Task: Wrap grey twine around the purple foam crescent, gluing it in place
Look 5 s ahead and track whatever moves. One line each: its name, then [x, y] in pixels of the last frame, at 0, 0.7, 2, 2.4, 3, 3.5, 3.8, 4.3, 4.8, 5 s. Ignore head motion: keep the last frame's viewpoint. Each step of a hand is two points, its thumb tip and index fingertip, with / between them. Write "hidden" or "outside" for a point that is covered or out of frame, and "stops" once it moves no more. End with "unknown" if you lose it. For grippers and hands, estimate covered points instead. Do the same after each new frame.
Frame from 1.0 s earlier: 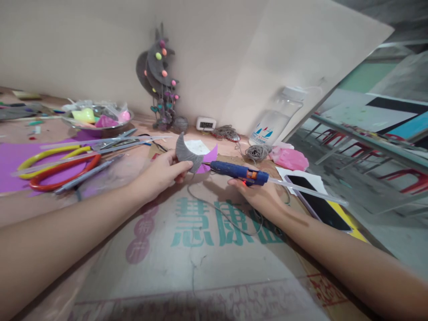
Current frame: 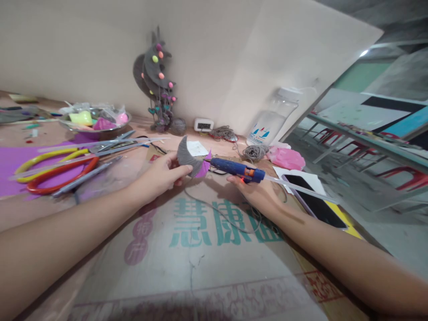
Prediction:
purple foam crescent partly wrapped in grey twine: [194, 167] [200, 169] [194, 159] [200, 162] [201, 168] [203, 171] [205, 177] [201, 180] [203, 182] [201, 178]
blue hot glue gun: [239, 170] [252, 144] [212, 137] stops
grey twine strand: [213, 208] [213, 208] [194, 185] [215, 159] [216, 153] [215, 161] [217, 170] [215, 172] [215, 171] [222, 157]
left hand: [193, 168]/[192, 166] [188, 167]/[186, 169] [190, 158]/[181, 141] [199, 175]/[197, 161] [202, 176]/[192, 166] [200, 180]/[193, 172] [202, 182]/[196, 174] [192, 170]/[196, 172] [194, 172]/[198, 174] [191, 168]/[195, 169]
right hand: [228, 175]/[234, 176] [241, 144]/[237, 148] [188, 203]/[194, 193] [220, 168]/[213, 164] [228, 158]/[219, 154] [219, 167]/[212, 162] [218, 172]/[218, 175] [216, 174]/[217, 177] [217, 169]/[217, 172] [222, 160]/[221, 162]

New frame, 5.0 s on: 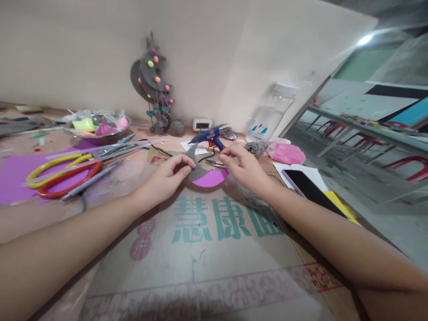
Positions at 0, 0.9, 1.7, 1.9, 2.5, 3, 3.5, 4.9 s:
grey twine strand: [219, 155] [214, 164] [215, 163] [216, 163] [213, 162] [207, 177] [208, 174] [210, 185]
left hand: [190, 167]/[193, 168] [194, 178]/[200, 169] [194, 178]/[201, 170] [191, 177]/[198, 153] [190, 160]/[192, 158] [193, 164]/[194, 160] [195, 165]/[196, 162] [187, 163]/[185, 145]
right hand: [220, 158]/[219, 160] [217, 164]/[218, 172] [217, 163]/[218, 171] [217, 162]/[218, 170] [216, 161]/[207, 161] [209, 179]/[205, 179] [207, 172]/[209, 176] [227, 151]/[227, 142]

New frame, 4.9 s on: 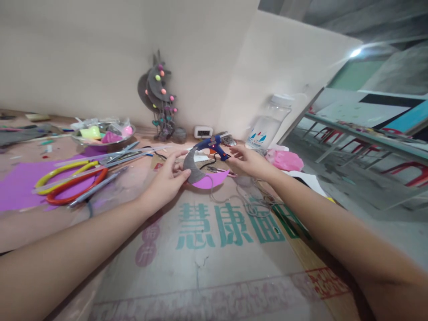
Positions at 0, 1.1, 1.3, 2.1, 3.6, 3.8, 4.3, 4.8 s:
blue hot glue gun: [212, 144] [245, 156] [242, 171] [235, 177] hidden [235, 178] [255, 151] [212, 136]
left hand: [190, 170]/[188, 153] [190, 165]/[191, 165] [190, 165]/[190, 165] [190, 166]/[190, 166] stops
right hand: [228, 158]/[227, 149] [235, 166]/[235, 169] [233, 175]/[232, 178] [224, 183]/[230, 184] unknown

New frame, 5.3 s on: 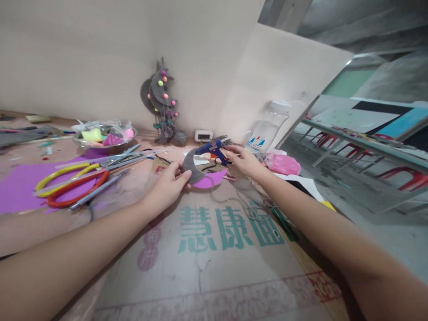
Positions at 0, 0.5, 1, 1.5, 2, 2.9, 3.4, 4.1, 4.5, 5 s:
purple foam crescent partly wrapped in grey twine: [199, 178] [196, 175] [199, 183] [201, 188] [201, 181] [200, 184] [199, 183] [196, 183] [198, 182] [195, 176]
blue hot glue gun: [213, 148] [213, 148] [213, 148] [213, 148] [213, 148] [213, 148] [213, 148] [211, 148] [223, 142] [236, 178]
grey twine strand: [213, 193] [212, 188] [221, 175] [219, 174] [230, 162] [208, 200] [196, 200] stops
left hand: [193, 172]/[192, 171] [191, 169]/[189, 169] [194, 173]/[198, 169] [196, 176]/[205, 169] [196, 171]/[199, 169] [196, 170]/[192, 177] [197, 170]/[194, 175] [196, 172]/[189, 179] [196, 171]/[190, 175] [189, 163]/[185, 167]
right hand: [225, 153]/[224, 152] [212, 189]/[212, 179] [221, 175]/[220, 177] [220, 174]/[220, 176] [231, 160]/[229, 164] [211, 201]/[211, 199] [229, 168]/[227, 166] [210, 157]/[214, 154] [218, 151]/[216, 149] [227, 183]/[225, 187]

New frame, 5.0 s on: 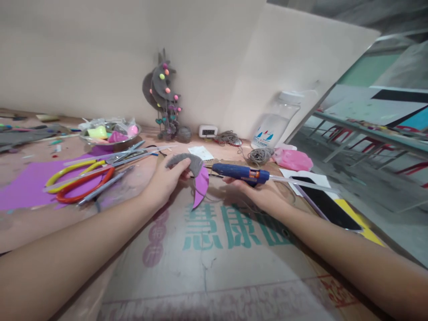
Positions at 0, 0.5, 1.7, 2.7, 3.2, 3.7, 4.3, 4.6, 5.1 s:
blue hot glue gun: [242, 174] [237, 186] [236, 185] [240, 177] [241, 174] [226, 155] [214, 140] stops
right hand: [233, 179]/[231, 184] [225, 191]/[232, 191] [225, 190]/[228, 188] unknown

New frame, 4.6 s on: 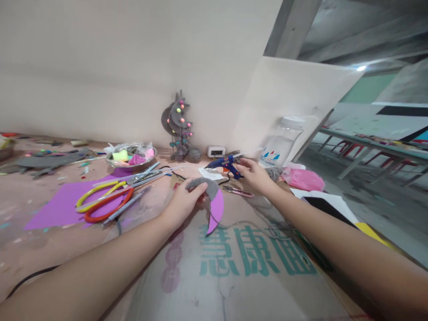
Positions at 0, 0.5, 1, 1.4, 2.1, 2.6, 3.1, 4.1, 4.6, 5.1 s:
purple foam crescent partly wrapped in grey twine: [214, 194] [212, 192] [216, 202] [217, 202] [218, 200] [221, 195] [220, 197] [221, 199] [222, 199] [225, 205]
grey twine strand: [215, 219] [216, 219] [222, 211] [228, 206] [226, 204] [229, 198] [227, 200] [231, 194] [235, 188] [231, 198]
left hand: [210, 184]/[207, 189] [205, 179]/[204, 188] [213, 190]/[210, 189] [213, 189]/[210, 189] [214, 186]/[203, 189] [216, 191]/[206, 199] [220, 207]/[222, 188] [222, 209]/[224, 189] [221, 208]/[224, 190] [223, 208]/[222, 194]
right hand: [236, 167]/[237, 165] [218, 222]/[220, 216] [226, 213]/[222, 213] [231, 203]/[230, 208] [225, 205]/[225, 210] [229, 198]/[229, 205] [228, 200]/[228, 207] [233, 194]/[232, 197] [238, 189]/[232, 186] [231, 197]/[232, 204]

